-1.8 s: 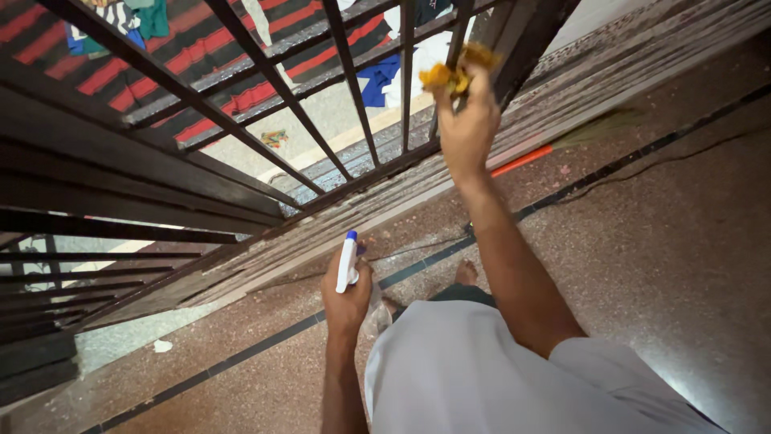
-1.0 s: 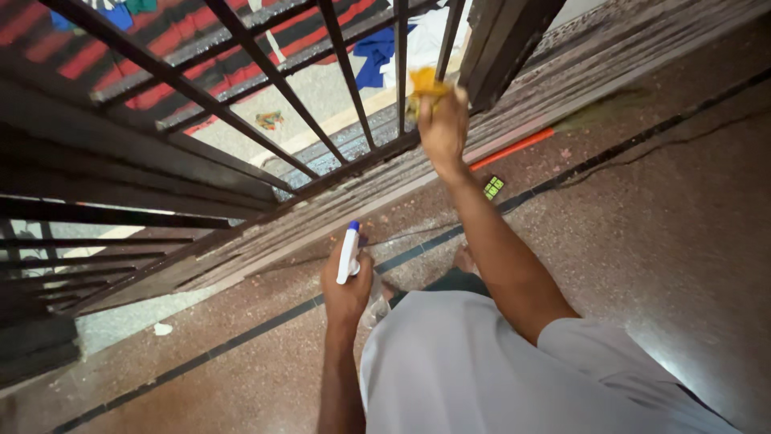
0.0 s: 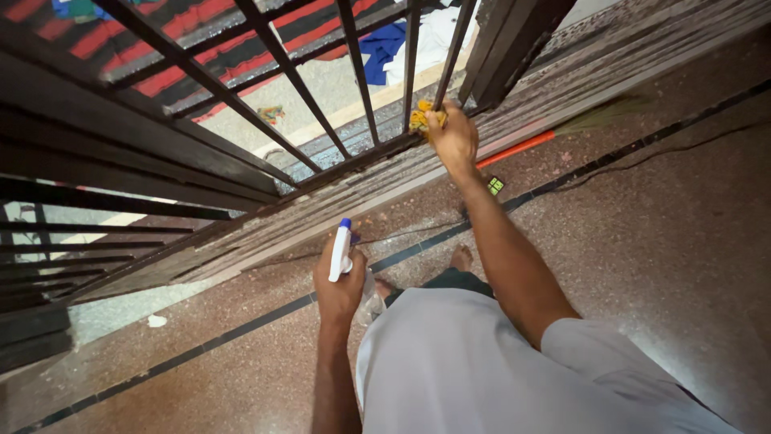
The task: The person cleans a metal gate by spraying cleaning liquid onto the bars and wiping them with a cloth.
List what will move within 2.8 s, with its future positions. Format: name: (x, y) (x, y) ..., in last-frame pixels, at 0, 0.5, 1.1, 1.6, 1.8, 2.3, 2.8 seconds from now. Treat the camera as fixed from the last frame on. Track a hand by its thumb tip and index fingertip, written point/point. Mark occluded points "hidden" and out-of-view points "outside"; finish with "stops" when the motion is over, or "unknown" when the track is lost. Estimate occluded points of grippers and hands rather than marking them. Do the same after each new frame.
yellow cleaning cloth: (425, 117) (442, 110) (486, 12) (463, 36) (486, 30) (452, 81) (444, 101)
right hand: (428, 115)/(438, 108) (451, 111)/(454, 100) (507, 16)/(509, 9) (490, 37)/(491, 25) (506, 32)/(505, 33) (466, 85)/(465, 76) (459, 114)/(456, 101)

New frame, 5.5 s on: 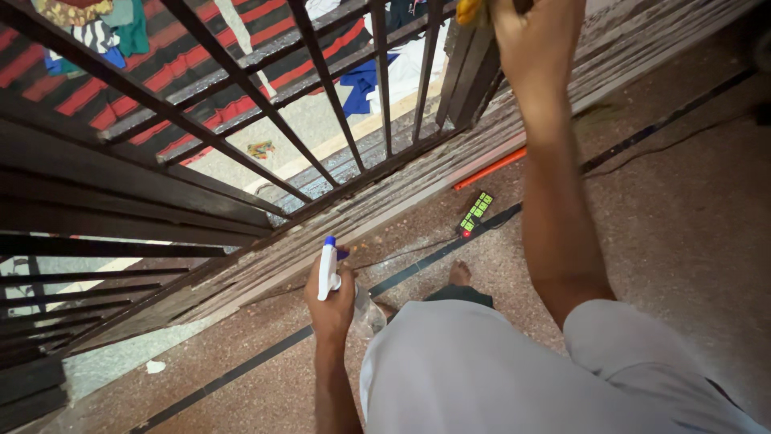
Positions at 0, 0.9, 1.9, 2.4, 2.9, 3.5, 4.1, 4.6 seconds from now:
yellow cleaning cloth: hidden (444, 115) (434, 132) (424, 152) (413, 121) (412, 132) (405, 159) (409, 159)
clear spray bottle with white and blue nozzle: (342, 286) (345, 288) (343, 291) (347, 289) (339, 293) (332, 307) (337, 293) (338, 297)
left hand: (346, 268)/(341, 248) (348, 269)/(343, 252) (345, 274)/(340, 257) (349, 271)/(341, 253) (339, 274)/(332, 258) (329, 285)/(321, 272) (336, 272)/(328, 256) (337, 278)/(329, 262)

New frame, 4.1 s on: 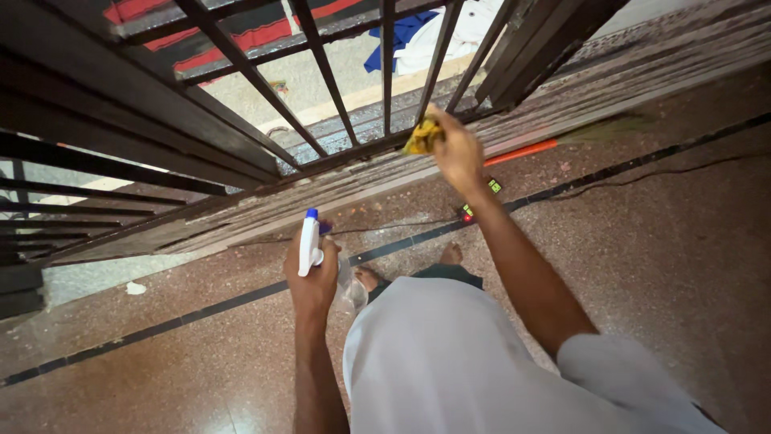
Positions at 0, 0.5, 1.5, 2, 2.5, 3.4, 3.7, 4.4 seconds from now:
yellow cleaning cloth: (423, 135) (426, 136) (416, 135) (389, 133) (376, 133) (374, 145) (360, 127) (338, 155)
clear spray bottle with white and blue nozzle: (325, 263) (325, 267) (319, 276) (321, 277) (327, 279) (311, 285) stops
left hand: (329, 241)/(323, 223) (328, 248)/(323, 230) (322, 256)/(315, 241) (324, 257)/(319, 244) (331, 255)/(323, 240) (314, 264)/(307, 250) stops
right hand: (436, 137)/(436, 113) (433, 124)/(429, 109) (424, 139)/(427, 122) (398, 134)/(389, 112) (384, 135)/(370, 118) (377, 143)/(383, 133) (366, 144)/(366, 131) (345, 155)/(344, 152)

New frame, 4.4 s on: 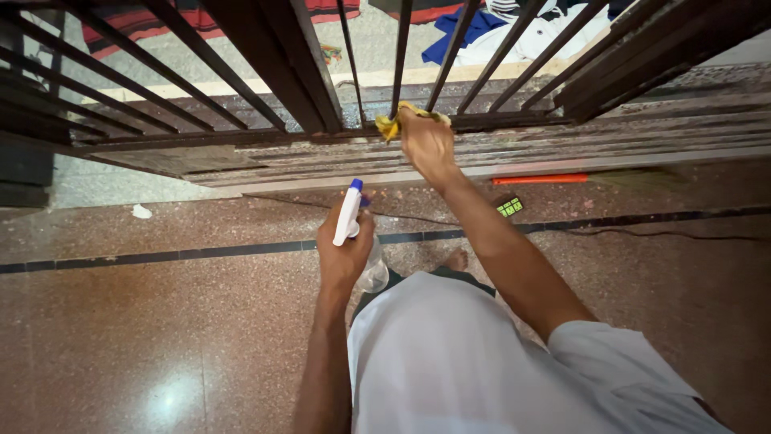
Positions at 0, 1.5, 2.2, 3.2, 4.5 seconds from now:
yellow cleaning cloth: (401, 121) (390, 119) (465, 122) (499, 124) (491, 128)
right hand: (409, 122)/(408, 120) (387, 152)/(378, 124) (454, 155)/(467, 125) (469, 151)/(482, 127) (484, 125)/(499, 117)

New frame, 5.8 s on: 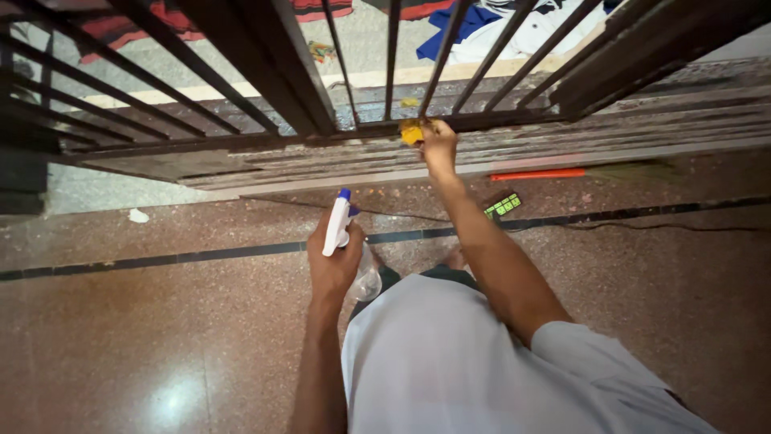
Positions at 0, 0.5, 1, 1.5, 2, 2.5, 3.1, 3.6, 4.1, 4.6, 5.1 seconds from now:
yellow cleaning cloth: (414, 131) (383, 142) (456, 164) (427, 133) (405, 125) (407, 130) (397, 123) (400, 127) (409, 123) (410, 124) (416, 123)
clear spray bottle with white and blue nozzle: (348, 245) (335, 245) (323, 236) (324, 235) (319, 237) (325, 231) (324, 236) (328, 233) (331, 235) (332, 234) (340, 231)
left hand: (356, 225)/(353, 209) (341, 228)/(339, 211) (332, 220)/(330, 201) (334, 217)/(334, 198) (328, 217)/(327, 196) (336, 212)/(336, 193) (336, 217)/(336, 198) (339, 217)/(338, 196) (341, 215)/(341, 196) (344, 214)/(343, 197) (353, 212)/(351, 192)
right hand: (410, 125)/(408, 126) (397, 135)/(394, 135) (482, 147)/(460, 141) (430, 130)/(427, 122) (405, 118)/(399, 121) (405, 129)/(401, 122) (399, 129)/(396, 119) (399, 130)/(392, 124) (408, 129)/(398, 124) (408, 125)/(403, 118) (420, 122)/(414, 118)

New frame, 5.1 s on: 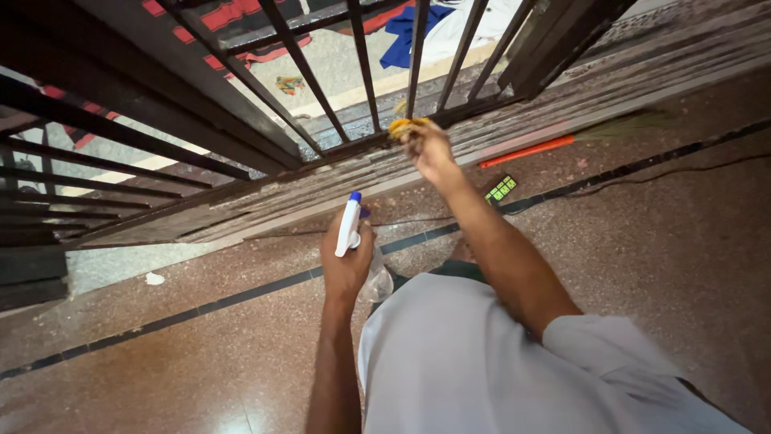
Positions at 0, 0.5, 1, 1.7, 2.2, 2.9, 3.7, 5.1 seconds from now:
yellow cleaning cloth: (408, 129) (431, 120) (442, 117) (469, 101) (480, 101) (467, 110) (490, 108) (496, 89)
clear spray bottle with white and blue nozzle: (359, 246) (366, 244) (373, 241) (382, 232) (381, 233) (380, 236) (370, 242) (372, 239)
left hand: (368, 226)/(361, 207) (374, 222)/(371, 205) (383, 219)/(382, 201) (391, 214)/(390, 192) (391, 213)/(391, 193) (390, 215)/(386, 198) (377, 222)/(374, 200) (380, 218)/(377, 196)
right hand: (413, 127)/(405, 124) (439, 117)/(434, 112) (452, 113)/(448, 110) (478, 109)/(469, 104) (484, 108)/(476, 105) (474, 113)/(474, 107) (488, 102)/(490, 107) (495, 102)/(497, 102)

